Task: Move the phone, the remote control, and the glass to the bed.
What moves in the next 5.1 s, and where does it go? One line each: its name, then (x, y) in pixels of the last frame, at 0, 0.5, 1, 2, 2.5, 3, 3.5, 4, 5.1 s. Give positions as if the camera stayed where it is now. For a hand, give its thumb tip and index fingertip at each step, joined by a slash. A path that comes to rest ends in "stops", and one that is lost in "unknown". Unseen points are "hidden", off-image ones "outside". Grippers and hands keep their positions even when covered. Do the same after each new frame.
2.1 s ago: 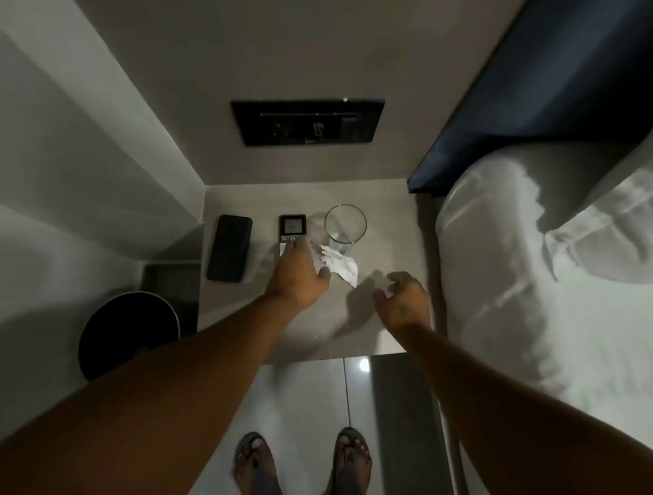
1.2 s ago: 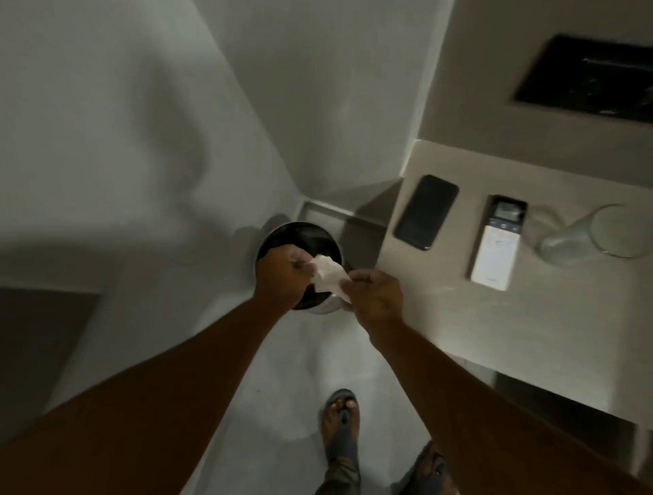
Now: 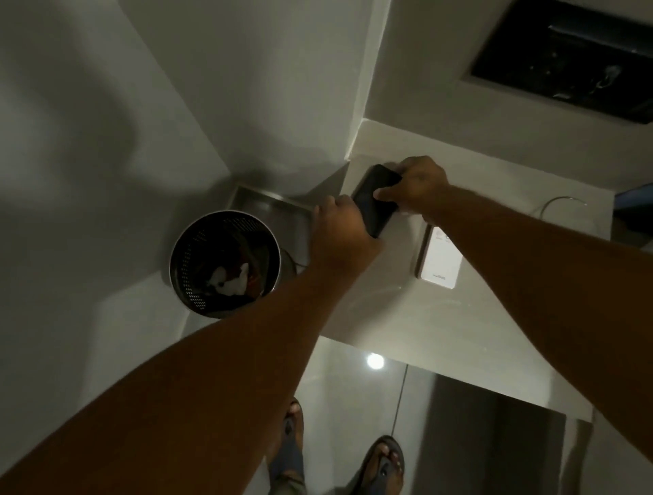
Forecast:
black phone: (373, 200) (518, 338) outside hidden hidden outside stops
white remote control: (442, 255) (442, 255) (442, 255) (452, 237) (481, 326) outside outside stops
clear drinking glass: (564, 210) (564, 210) (564, 210) (564, 210) (564, 210) (564, 210) (564, 210) (564, 210) outside
left hand: (376, 243)/(349, 215) (519, 399)/(493, 320) outside (428, 252)/(425, 235) (441, 351)/(449, 319) outside outside (481, 310)/(462, 292) outside
right hand: (373, 197)/(389, 178) (541, 326)/(561, 301) outside (463, 257)/(458, 252) (490, 359)/(486, 345) outside outside (540, 349)/(562, 346) outside

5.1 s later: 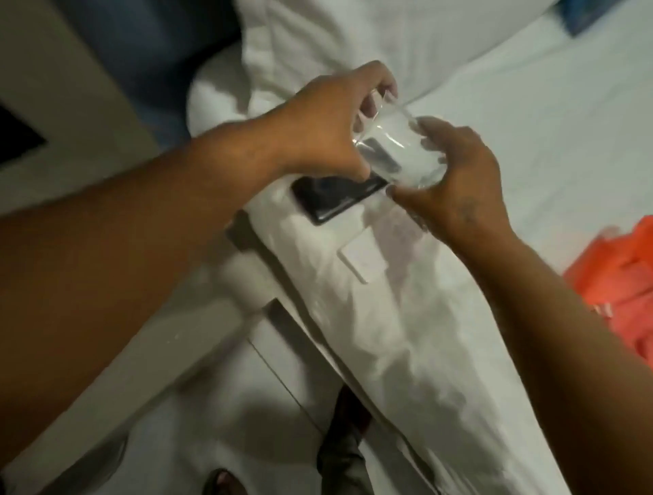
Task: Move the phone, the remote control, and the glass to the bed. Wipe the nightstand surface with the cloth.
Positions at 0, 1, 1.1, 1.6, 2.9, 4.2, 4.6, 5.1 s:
clear drinking glass: (401, 148) (462, 146) (462, 146) (462, 146) hidden hidden hidden hidden
coral red cloth: (624, 301) (621, 343) outside (301, 265) (118, 253) (137, 357) (150, 354) (150, 351)
right hand: (388, 188)/(411, 122) (588, 332)/(612, 357) (625, 341)/(637, 349) (310, 331)/(320, 285) (89, 274)/(85, 243) (97, 366)/(89, 332) (158, 278)/(164, 248) (168, 280)/(170, 248)

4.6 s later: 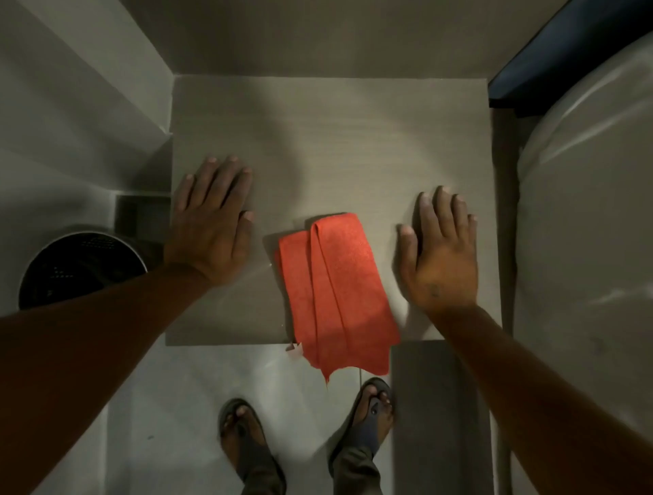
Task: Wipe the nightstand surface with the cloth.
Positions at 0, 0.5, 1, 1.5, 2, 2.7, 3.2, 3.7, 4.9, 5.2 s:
coral red cloth: (337, 296) (338, 292) (287, 305) (245, 249) (274, 315) (343, 251) (354, 227) (373, 164) (426, 286) (508, 303)
left hand: (246, 212)/(241, 172) (378, 299)/(365, 253) (327, 336)/(322, 290) (298, 265)/(294, 219) (305, 338)/(325, 296) (385, 253)/(387, 212) (273, 228)/(265, 185) (271, 225)/(263, 182) (275, 227)/(265, 184) (443, 278)/(396, 225)
right hand: (406, 229)/(424, 195) (409, 236)/(427, 200) (408, 236)/(428, 199) (407, 235)/(428, 198) (409, 235)/(428, 199) (410, 236)/(427, 199) (415, 232)/(429, 200) (360, 153)/(366, 112) (385, 275)/(401, 234) (581, 267)/(611, 222)

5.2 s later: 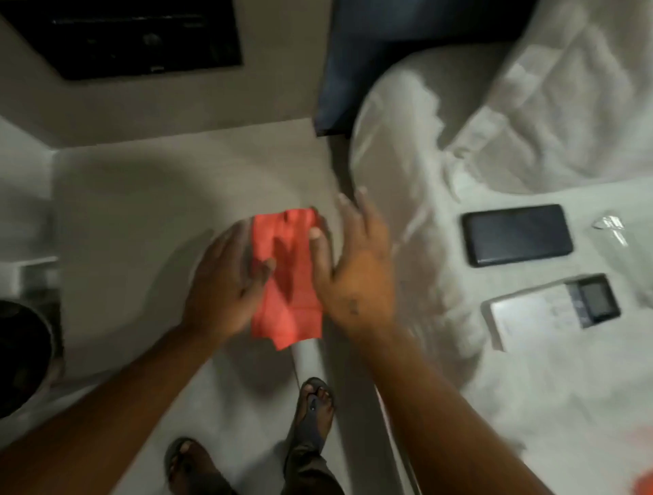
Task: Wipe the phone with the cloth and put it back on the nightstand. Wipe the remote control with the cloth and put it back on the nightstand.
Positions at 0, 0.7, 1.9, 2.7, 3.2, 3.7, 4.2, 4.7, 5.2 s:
black phone: (516, 235) (471, 220) (191, 253) (190, 334) (139, 236) (100, 224) (97, 224) (100, 240) (100, 240)
white remote control: (552, 312) (552, 312) (552, 312) (552, 312) (552, 312) (552, 312) (552, 312) (552, 312) (566, 307)
coral red cloth: (287, 278) (287, 278) (184, 301) (162, 283) (206, 321) (206, 318) (215, 311) (233, 307) (233, 307)
left hand: (268, 261)/(242, 232) (488, 279)/(471, 219) (173, 277)/(198, 270) (155, 271)/(187, 266) (157, 240)/(133, 230) (126, 230)/(70, 226) (123, 235)/(61, 230) (489, 350)/(470, 263) (564, 355)/(550, 295)
right hand: (321, 230)/(345, 199) (515, 189)/(505, 214) (173, 329)/(172, 303) (151, 259)/(159, 233) (217, 296)/(221, 275) (215, 289)/(225, 278) (222, 268)/(216, 253) (493, 256)/(491, 229) (600, 285)/(593, 287)

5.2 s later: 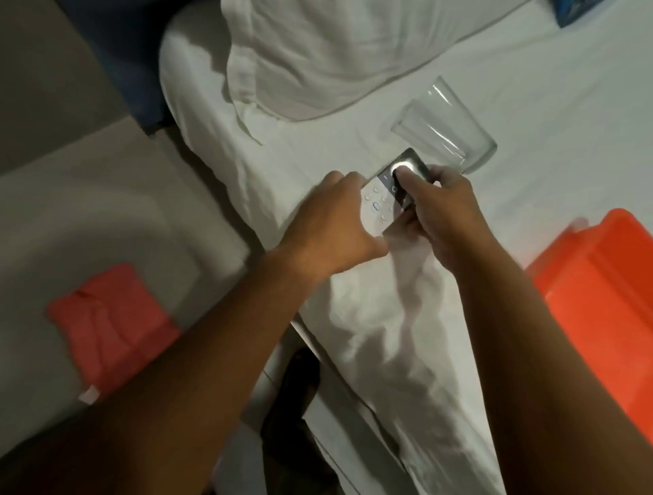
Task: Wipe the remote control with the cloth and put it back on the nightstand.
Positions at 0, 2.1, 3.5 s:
white remote control: (381, 200) hidden (15, 286)
coral red cloth: (112, 329) outside (97, 250)
left hand: (386, 240)/(367, 196) (26, 321)/(61, 303) (252, 197)/(220, 179)
right hand: (398, 170)/(405, 175) (12, 308)/outside (247, 163)/(245, 132)

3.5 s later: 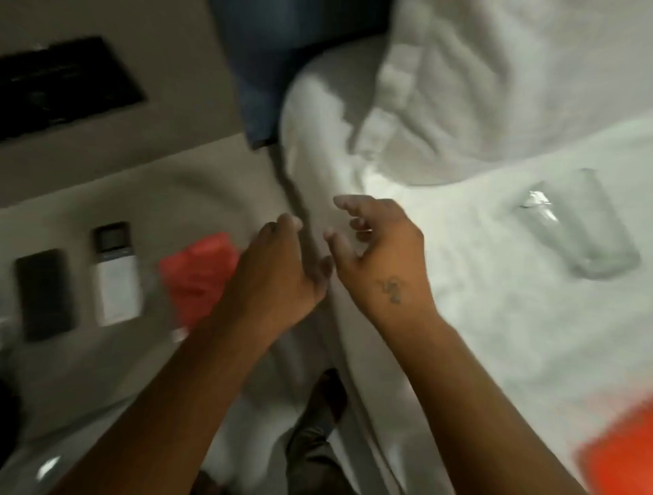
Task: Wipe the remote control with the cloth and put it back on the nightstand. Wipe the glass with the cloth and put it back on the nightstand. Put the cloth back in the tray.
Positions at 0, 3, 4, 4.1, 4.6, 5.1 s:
clear drinking glass: (580, 225) (140, 262) (149, 220) (147, 223) (147, 223) hidden
coral red cloth: (199, 281) (164, 282) (219, 302) (221, 301) (312, 269) outside
left hand: (349, 257)/(319, 228) (171, 238)/(182, 246) (185, 234)/(140, 213) (176, 240)/(133, 229) (317, 315)/(305, 292) outside
right hand: (356, 229)/(361, 196) (188, 249)/(174, 265) (249, 253)/(230, 271) (252, 249)/(232, 265) (350, 252)/(343, 236) outside

